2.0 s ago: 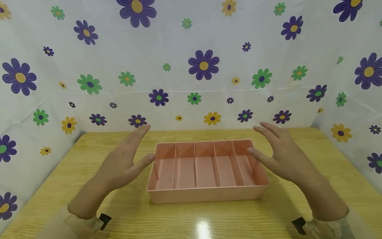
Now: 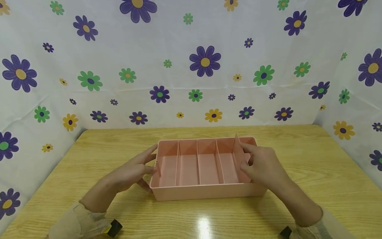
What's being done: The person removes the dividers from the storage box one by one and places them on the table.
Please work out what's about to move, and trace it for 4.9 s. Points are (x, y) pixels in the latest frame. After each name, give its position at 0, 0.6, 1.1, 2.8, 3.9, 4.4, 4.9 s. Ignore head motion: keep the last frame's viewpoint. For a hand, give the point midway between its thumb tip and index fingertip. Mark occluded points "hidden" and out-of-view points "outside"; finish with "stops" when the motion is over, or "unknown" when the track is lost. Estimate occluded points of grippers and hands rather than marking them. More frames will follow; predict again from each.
pink plastic divider: (241, 159) (245, 151) (257, 136) (280, 159) (278, 145) (269, 135) (269, 131)
right hand: (232, 152) (237, 144) (251, 131) (281, 152) (269, 151) (265, 141) (261, 129)

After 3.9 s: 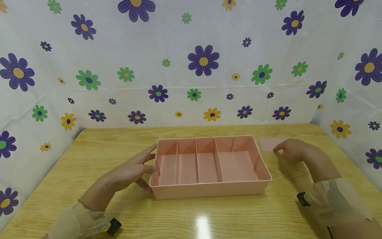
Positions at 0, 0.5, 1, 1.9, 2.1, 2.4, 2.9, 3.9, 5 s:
pink plastic divider: (276, 144) (267, 134) (267, 130) (270, 131) stops
pink plastic divider: (218, 160) (218, 160) (218, 160) (218, 160) (218, 160) (218, 160) (218, 160) (219, 150) (258, 116)
right hand: (267, 150) (263, 140) (259, 129) (209, 150) (207, 155) (209, 158) (209, 154) (210, 145) (256, 114)

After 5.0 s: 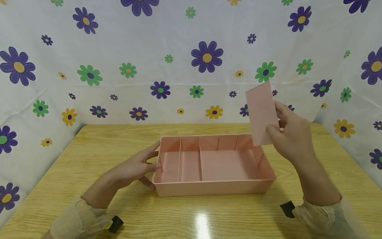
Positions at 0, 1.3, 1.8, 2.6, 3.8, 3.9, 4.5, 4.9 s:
pink plastic divider: (263, 114) (280, 149) (281, 152) (280, 144) stops
right hand: (260, 113) (275, 145) (268, 151) (268, 150) (222, 142) (210, 147) (191, 156) (192, 154)

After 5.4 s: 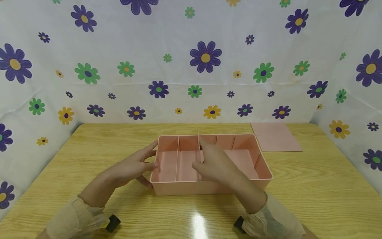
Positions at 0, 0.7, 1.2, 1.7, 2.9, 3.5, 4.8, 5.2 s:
pink plastic divider: (199, 155) (209, 137) (251, 119) (283, 124) (287, 165) (289, 168) (289, 162) (289, 161)
right hand: (191, 147) (202, 130) (244, 112) (273, 119) (286, 167) (286, 166) (278, 159) (276, 157)

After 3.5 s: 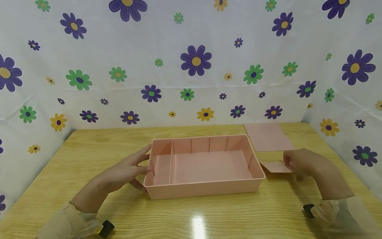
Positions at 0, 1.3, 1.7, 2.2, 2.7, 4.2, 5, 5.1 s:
pink plastic divider: (279, 167) (279, 160) (280, 160) (280, 160) (280, 160) (280, 159) (270, 161) (270, 161)
right hand: (278, 165) (271, 158) (268, 156) (272, 152) (271, 155) (271, 153) (268, 148) (266, 145)

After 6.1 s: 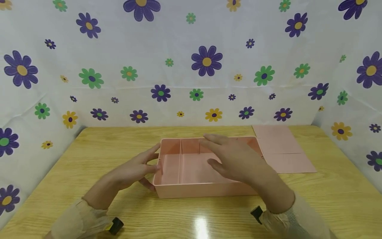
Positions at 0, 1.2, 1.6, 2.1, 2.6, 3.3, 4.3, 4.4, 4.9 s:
pink plastic divider: (180, 161) (180, 161) (181, 160) (182, 141) (221, 132) (292, 158) (291, 178) (291, 179) (291, 182)
pink storage box: (212, 167) (213, 167) (213, 168) (213, 168) (212, 169) (211, 168) (202, 163) stops
right hand: (197, 150) (175, 172) (175, 169) (177, 153) (213, 133) (286, 158) (282, 174) (284, 174) (287, 183)

